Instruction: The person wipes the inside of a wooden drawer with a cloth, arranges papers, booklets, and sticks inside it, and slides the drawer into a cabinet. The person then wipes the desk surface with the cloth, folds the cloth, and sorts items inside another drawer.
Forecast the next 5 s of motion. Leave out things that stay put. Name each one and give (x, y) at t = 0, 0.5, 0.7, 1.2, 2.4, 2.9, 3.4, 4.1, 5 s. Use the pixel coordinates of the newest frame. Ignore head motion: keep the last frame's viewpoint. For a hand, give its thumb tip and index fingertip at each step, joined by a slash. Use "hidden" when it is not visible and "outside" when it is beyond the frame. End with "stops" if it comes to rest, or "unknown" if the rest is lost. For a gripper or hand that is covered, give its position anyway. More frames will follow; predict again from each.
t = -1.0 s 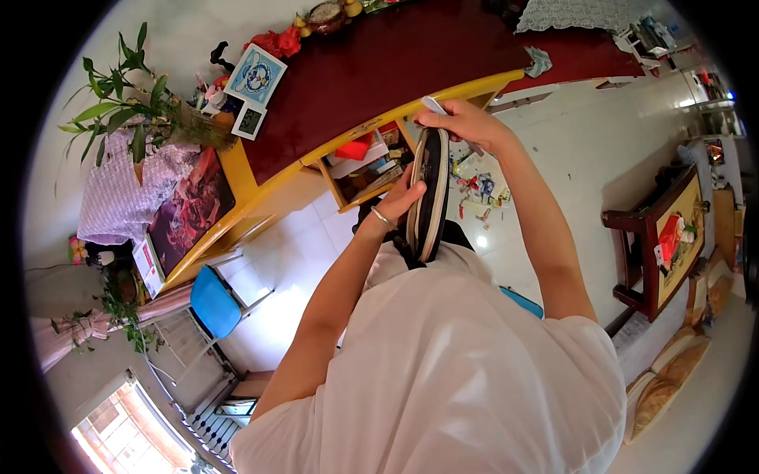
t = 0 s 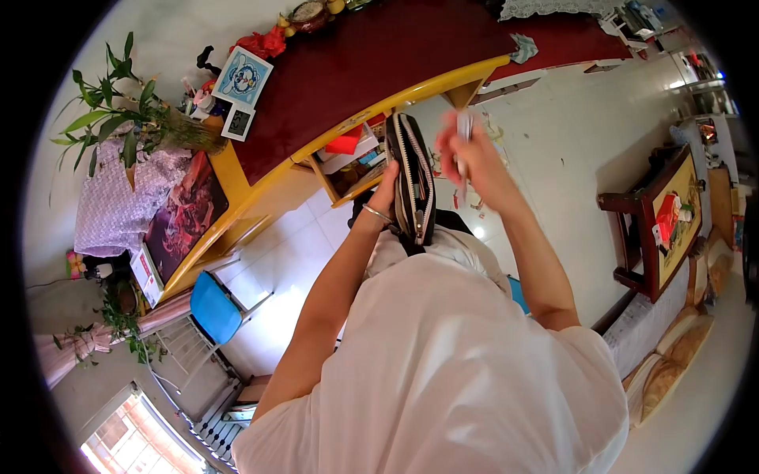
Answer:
black and beige zippered pouch: (412, 179) (417, 186) (413, 186) (407, 175) (431, 176) (451, 195) (395, 166) (376, 132) hidden
small flat white packet: (463, 145) (409, 125) hidden hidden hidden hidden hidden hidden hidden
yellow wooden drawer: (355, 162) (355, 162) (355, 162) (355, 162) (355, 162) (355, 162) (355, 162) (361, 159) (331, 144)
left hand: (392, 158)/(421, 166) (390, 160)/(421, 162) (385, 161)/(421, 162) (385, 161)/(419, 163) (418, 190)/(426, 176) (430, 213)/(438, 178) (399, 172)/(377, 158) (361, 189)/(367, 188) (351, 145)/(343, 139)
right hand: (444, 152)/(438, 129) (413, 137)/(409, 113) (413, 157)/(403, 125) (424, 196)/(418, 174) (427, 228)/(425, 218) (475, 124)/(480, 123) (408, 179)/(414, 170) (381, 138)/(393, 137) (428, 208)/(428, 208)

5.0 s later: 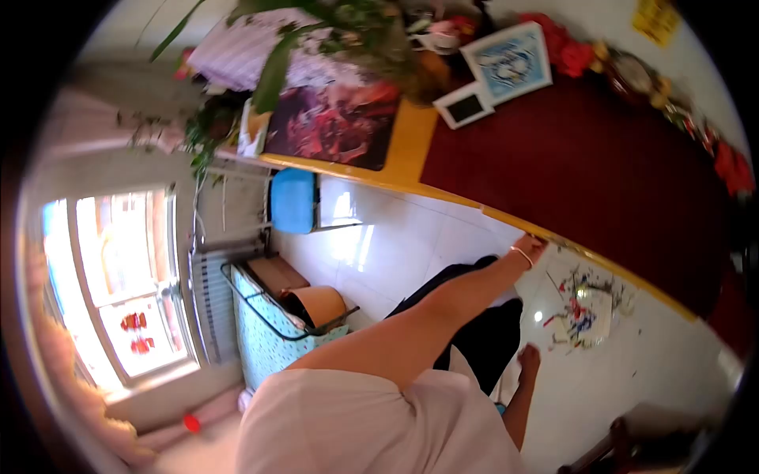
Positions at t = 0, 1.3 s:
yellow wooden drawer: (527, 233) (623, 340)
left hand: (539, 245)/(538, 225) (599, 437)/(600, 424)
right hand: (526, 347)/(526, 344) (562, 467)/(563, 464)

